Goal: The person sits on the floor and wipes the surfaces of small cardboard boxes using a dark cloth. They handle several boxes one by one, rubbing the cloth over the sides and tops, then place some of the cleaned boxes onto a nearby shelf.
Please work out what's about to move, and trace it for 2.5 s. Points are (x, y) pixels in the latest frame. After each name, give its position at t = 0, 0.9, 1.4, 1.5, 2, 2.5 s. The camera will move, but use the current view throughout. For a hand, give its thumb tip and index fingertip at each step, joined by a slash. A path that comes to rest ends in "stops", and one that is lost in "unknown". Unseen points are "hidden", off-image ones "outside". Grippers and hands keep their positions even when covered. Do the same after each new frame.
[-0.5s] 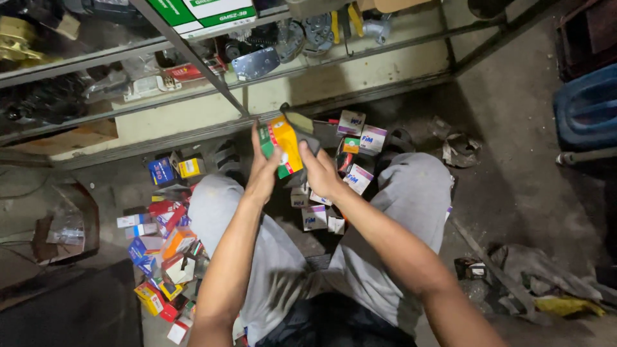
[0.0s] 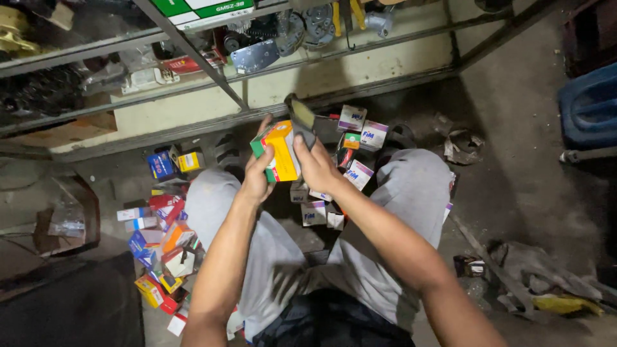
yellow and green cardboard box: (277, 152) (283, 153) (288, 154) (279, 148) (277, 147) (288, 164)
dark wiping cloth: (303, 123) (307, 126) (301, 116) (300, 123) (296, 124) (292, 137)
left hand: (270, 145)/(271, 118) (281, 148)/(274, 120) (288, 149)/(279, 122) (278, 142)/(263, 119) (276, 139)/(259, 119) (289, 148)/(277, 129)
right hand: (297, 138)/(282, 133) (303, 140)/(290, 136) (309, 129)/(291, 132) (303, 142)/(289, 137) (300, 142)/(283, 139) (311, 138)/(289, 123)

